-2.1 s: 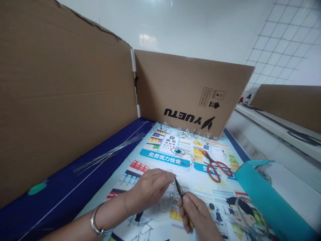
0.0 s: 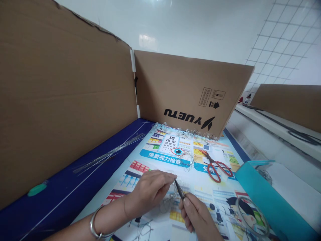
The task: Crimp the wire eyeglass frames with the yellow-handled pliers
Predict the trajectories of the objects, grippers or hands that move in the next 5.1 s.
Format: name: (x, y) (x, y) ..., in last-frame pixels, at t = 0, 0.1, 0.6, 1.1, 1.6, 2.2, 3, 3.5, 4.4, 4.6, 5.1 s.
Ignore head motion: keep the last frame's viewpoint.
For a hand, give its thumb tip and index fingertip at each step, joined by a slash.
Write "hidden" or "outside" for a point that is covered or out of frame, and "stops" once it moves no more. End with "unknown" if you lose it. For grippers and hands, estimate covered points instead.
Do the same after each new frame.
left hand: (169, 182)/(175, 181) (168, 182)/(175, 181) (168, 187)/(176, 185) (167, 190)/(175, 188) (168, 186)/(176, 183) (167, 182)/(174, 184) (171, 180)/(176, 183) (169, 180)/(173, 180) (171, 177)/(173, 181) (171, 178)/(173, 179) (171, 181)/(175, 179)
right hand: (185, 197)/(180, 211) (184, 197)/(180, 211) (184, 197)/(181, 212) (184, 197)/(179, 213) (184, 197)/(184, 214) (185, 200)/(190, 212) (187, 196)/(193, 209) (188, 195)/(195, 207) (183, 198)/(181, 214) (182, 199)/(177, 215) (183, 198)/(176, 216)

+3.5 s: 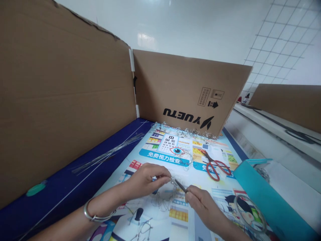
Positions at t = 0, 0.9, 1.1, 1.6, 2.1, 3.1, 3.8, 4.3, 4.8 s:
yellow-handled pliers: (185, 190) (180, 196) (179, 199) stops
left hand: (168, 179)/(172, 179) (170, 176)/(172, 179) (170, 177)/(172, 178) (170, 180)/(174, 178) (169, 181)/(174, 178) (170, 183)/(176, 179) (169, 177)/(170, 182) (170, 180)/(170, 188) (169, 174)/(172, 177)
right hand: (187, 193)/(194, 205) (182, 196)/(180, 212) (181, 197)/(176, 213) (182, 196)/(176, 214) (182, 196)/(176, 213) (184, 196)/(176, 214) (180, 200)/(180, 218) (182, 206)/(182, 211) (180, 201)/(183, 216)

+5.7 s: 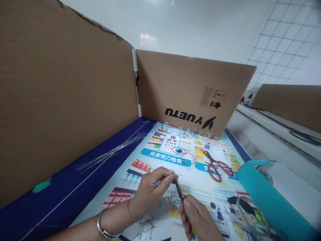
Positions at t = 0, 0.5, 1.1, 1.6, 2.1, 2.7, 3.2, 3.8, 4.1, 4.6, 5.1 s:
yellow-handled pliers: (182, 197) (182, 197) (181, 196) (181, 198) (180, 197) (180, 199) (179, 199) (178, 206) (181, 198) (182, 195) (189, 190)
silver wire eyeglass frame: (171, 195) (171, 196) (171, 195) (171, 195) (171, 195) (171, 196) (171, 195) (171, 191) (170, 192) (170, 193) (180, 194)
left hand: (173, 177)/(175, 179) (174, 176)/(175, 179) (173, 176)/(174, 180) (172, 176)/(174, 181) (172, 176)/(173, 180) (173, 177)/(173, 181) (172, 178)/(172, 183) (172, 174)/(171, 181) (173, 172)/(172, 177) (172, 172)/(172, 178) (179, 189)/(178, 195)
right hand: (184, 199)/(180, 214) (184, 198)/(180, 214) (183, 200)/(186, 213) (183, 198)/(182, 215) (182, 198)/(181, 214) (182, 199)/(180, 217) (181, 202)/(184, 215) (180, 212)/(182, 219) (183, 201)/(190, 213) (184, 199)/(189, 211) (185, 196)/(188, 198)

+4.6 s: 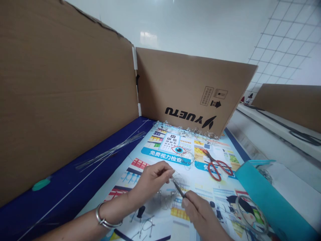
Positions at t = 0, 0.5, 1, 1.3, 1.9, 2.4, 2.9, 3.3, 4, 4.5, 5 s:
yellow-handled pliers: (182, 194) (189, 189) (190, 189) (191, 195) (190, 195) (192, 198) (190, 199) (191, 197) (195, 189) stops
silver wire eyeglass frame: (170, 191) (180, 193) (182, 195) (176, 184) (174, 183) (174, 182) (174, 183) (174, 184) (178, 187) stops
left hand: (172, 171)/(172, 177) (179, 188)/(178, 194) (183, 191)/(182, 197) (180, 199)/(180, 206) (186, 205)/(180, 212) (183, 210)/(176, 219) (178, 210)/(174, 220) (175, 209)/(176, 216) (185, 197)/(182, 206) (183, 204)/(179, 211) (182, 199)/(179, 206)
right hand: (184, 198)/(189, 210) (185, 195)/(188, 197) (185, 194)/(186, 198) (186, 200)/(188, 206) (185, 202)/(188, 208) (186, 204)/(187, 207) (185, 205)/(188, 211) (185, 203)/(187, 210) (189, 193)/(190, 196) (188, 195)/(188, 199) (187, 192)/(188, 196)

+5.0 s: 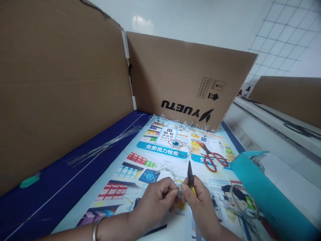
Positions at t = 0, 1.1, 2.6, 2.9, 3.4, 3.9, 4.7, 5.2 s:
yellow-handled pliers: (191, 181) (174, 163) (172, 165) (172, 164) (169, 165) (169, 165) (170, 164) (171, 163)
silver wire eyeglass frame: (175, 181) (168, 179) stops
left hand: (178, 191)/(175, 197) (164, 171)/(167, 166) (164, 170)/(167, 168) (163, 169)/(168, 167) (162, 169)/(167, 167) (161, 169)/(167, 166) (162, 169)/(168, 164) (165, 166)/(166, 164)
right hand: (184, 184)/(184, 187) (174, 165)/(171, 165) (175, 166)/(170, 164) (175, 165)/(170, 164) (173, 165)/(168, 165) (173, 165)/(169, 165) (174, 166)/(168, 164) (173, 166)/(168, 163)

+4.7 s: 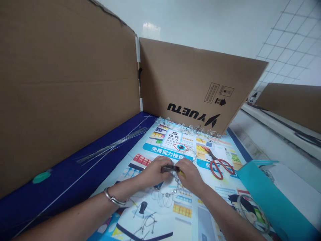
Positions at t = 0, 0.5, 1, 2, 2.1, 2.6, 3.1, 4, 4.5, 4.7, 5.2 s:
yellow-handled pliers: (176, 169) (177, 168) (176, 169) (182, 175) (181, 177) (180, 176) (180, 177) stops
left hand: (167, 173)/(174, 168) (171, 170)/(172, 168) (172, 170)/(174, 170) (167, 168)/(170, 170) (168, 169)/(169, 170) (168, 169)/(169, 171) (169, 169)/(169, 171) (170, 169)/(169, 172) (171, 170)/(170, 173) (170, 171)/(170, 174) (167, 171)/(167, 173)
right hand: (180, 171)/(174, 168) (178, 170)/(174, 167) (179, 171)/(174, 168) (191, 175)/(186, 177) (190, 177)/(186, 178) (188, 178)/(184, 177) (188, 178)/(184, 176) (187, 179)/(184, 178) stops

